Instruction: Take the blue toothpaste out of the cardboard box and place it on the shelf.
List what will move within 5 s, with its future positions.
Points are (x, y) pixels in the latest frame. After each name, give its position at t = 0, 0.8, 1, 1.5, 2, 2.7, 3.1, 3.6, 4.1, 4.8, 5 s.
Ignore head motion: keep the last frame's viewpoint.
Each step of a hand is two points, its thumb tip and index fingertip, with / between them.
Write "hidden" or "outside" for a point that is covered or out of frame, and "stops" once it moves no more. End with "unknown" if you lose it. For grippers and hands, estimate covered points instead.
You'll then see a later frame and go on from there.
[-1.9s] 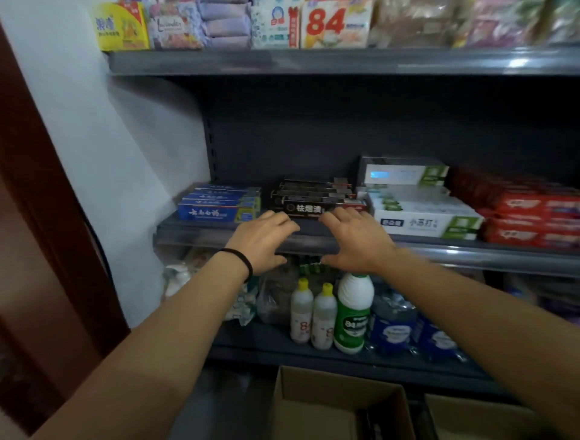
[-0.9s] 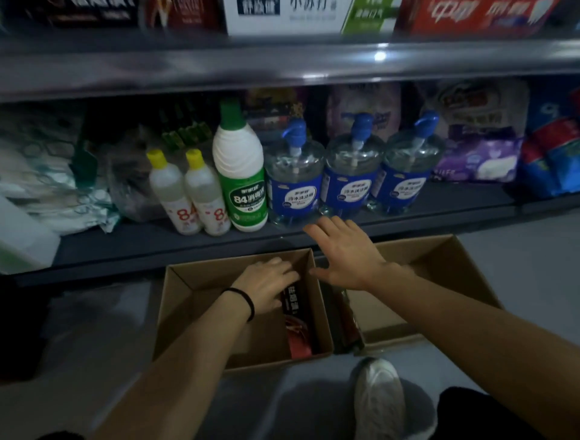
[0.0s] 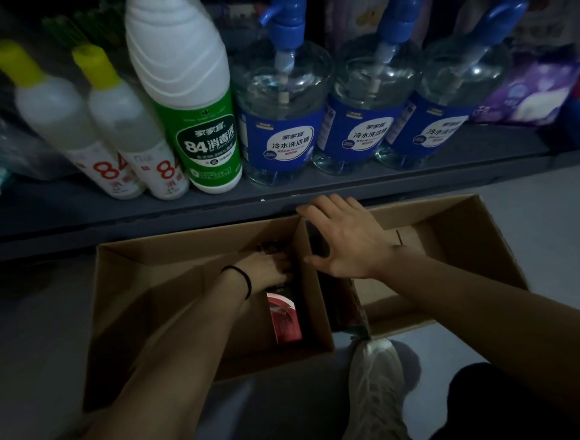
black and red toothpaste box: (282, 298) (248, 327) (151, 339) hidden hidden hidden hidden hidden hidden hidden hidden
left hand: (282, 276)/(293, 272) (165, 286)/(216, 248) (55, 279)/(116, 194) unknown
right hand: (305, 260)/(302, 209) (299, 312)/(290, 177) (298, 343)/(280, 76) unknown

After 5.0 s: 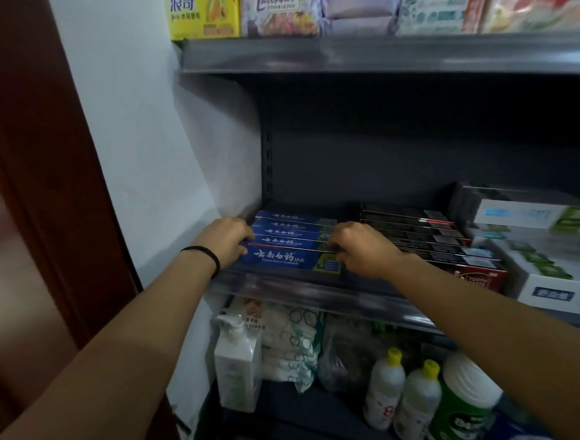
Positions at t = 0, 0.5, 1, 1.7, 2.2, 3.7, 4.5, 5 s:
left hand: (245, 247)/(252, 235) (238, 241)/(247, 235) (248, 237)/(271, 218) (254, 244)/(271, 227) (247, 235)/(266, 225) (253, 229)/(255, 232) (256, 246)/(257, 233) (260, 247)/(260, 236)
right hand: (342, 254)/(335, 250) (336, 255)/(333, 254) (340, 254)/(323, 234) (329, 267)/(320, 237) (343, 252)/(328, 231) (336, 250)/(336, 239) (330, 260)/(336, 246) (332, 260)/(333, 243)

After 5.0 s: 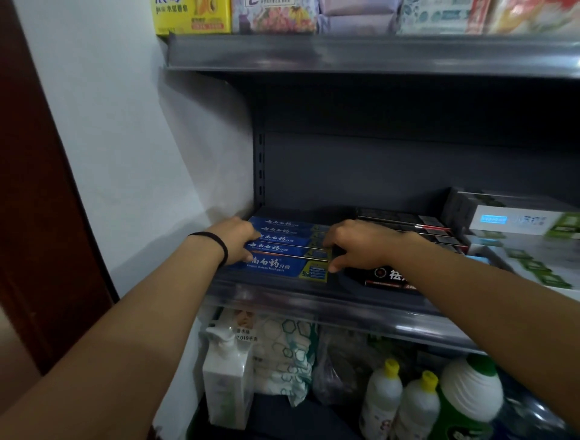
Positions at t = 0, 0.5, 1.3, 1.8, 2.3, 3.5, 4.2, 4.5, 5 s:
left hand: (252, 255)/(251, 243) (322, 268)/(322, 234) (389, 264)/(400, 260) (377, 263)/(380, 262) (363, 237)/(374, 244) (366, 233)/(370, 236) (358, 225)/(357, 233) stops
right hand: (329, 269)/(329, 250) (399, 272)/(388, 240) (492, 285)/(483, 265) (483, 282)/(464, 262) (500, 258)/(470, 245) (488, 246)/(462, 235) (467, 240)/(443, 238) (465, 242)/(446, 239) (471, 240)/(449, 234)

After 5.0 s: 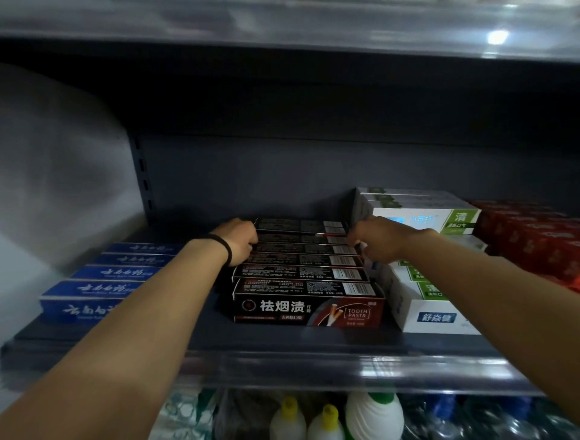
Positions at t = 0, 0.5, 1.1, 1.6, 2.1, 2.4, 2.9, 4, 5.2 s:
left hand: (247, 244)/(250, 249) (242, 242)/(249, 245) (242, 282)/(240, 287) (239, 284)/(239, 288) (254, 279)/(252, 278) (271, 267)/(278, 258) (353, 255)/(356, 250) (372, 247)/(373, 256) (389, 248)/(392, 247)
right hand: (366, 249)/(347, 243) (365, 249)/(346, 238) (385, 296)/(370, 279) (377, 296)/(369, 280) (387, 291)/(368, 269) (398, 279)/(381, 254) (466, 257)/(447, 239) (494, 246)/(469, 246) (527, 254)/(511, 253)

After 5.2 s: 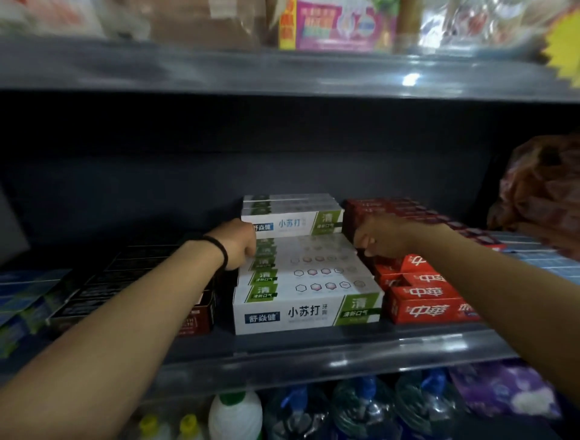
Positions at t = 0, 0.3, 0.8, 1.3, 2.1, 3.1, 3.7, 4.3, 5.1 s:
white and green toothpaste box: (308, 312) (308, 312) (308, 312) (308, 312) (309, 311) (315, 309) (327, 325) (327, 325) (311, 314)
left hand: (244, 253)/(252, 252) (244, 268)/(244, 272) (247, 269)/(251, 273) (245, 274)/(246, 278) (251, 307)/(265, 284) (267, 302)/(277, 288) (264, 324)/(269, 294) (298, 329)/(291, 316) (289, 316)/(280, 299)
right hand: (367, 248)/(358, 248) (370, 259)/(362, 261) (374, 261)/(361, 262) (375, 267)/(358, 265) (382, 298)/(366, 272) (384, 290)/(367, 269) (411, 307)/(385, 275) (416, 312)/(395, 278) (375, 306)/(364, 284)

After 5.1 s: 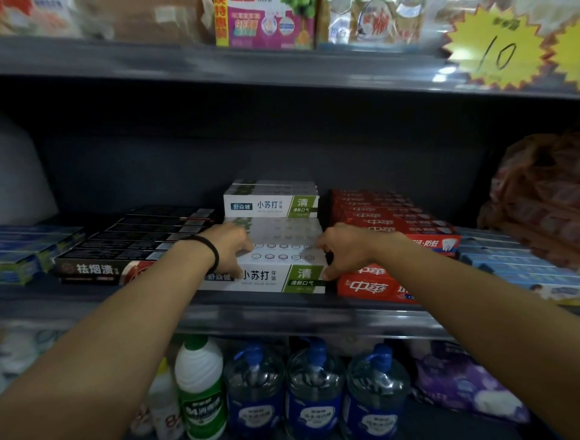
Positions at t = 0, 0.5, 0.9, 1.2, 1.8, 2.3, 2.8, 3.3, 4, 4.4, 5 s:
red toothpaste box: (390, 289) (390, 289) (390, 289) (390, 289) (390, 289) (390, 289) (406, 290) stops
left hand: (244, 276)/(239, 263) (242, 274)/(242, 259) (226, 277)/(219, 258) (225, 279)/(213, 261) (241, 269)/(233, 249) (357, 282)/(355, 245) (373, 293)/(372, 269) (363, 289)/(361, 269) (372, 284)/(363, 270) (365, 285)/(368, 264) (353, 289)/(348, 260)
right hand: (320, 276)/(317, 258) (323, 273)/(319, 250) (325, 275)/(321, 249) (323, 277)/(318, 251) (332, 265)/(322, 236) (467, 289)/(443, 252) (471, 292)/(451, 258) (472, 291)/(449, 257) (463, 296)/(445, 264) (454, 291)/(446, 267) (463, 294)/(448, 267)

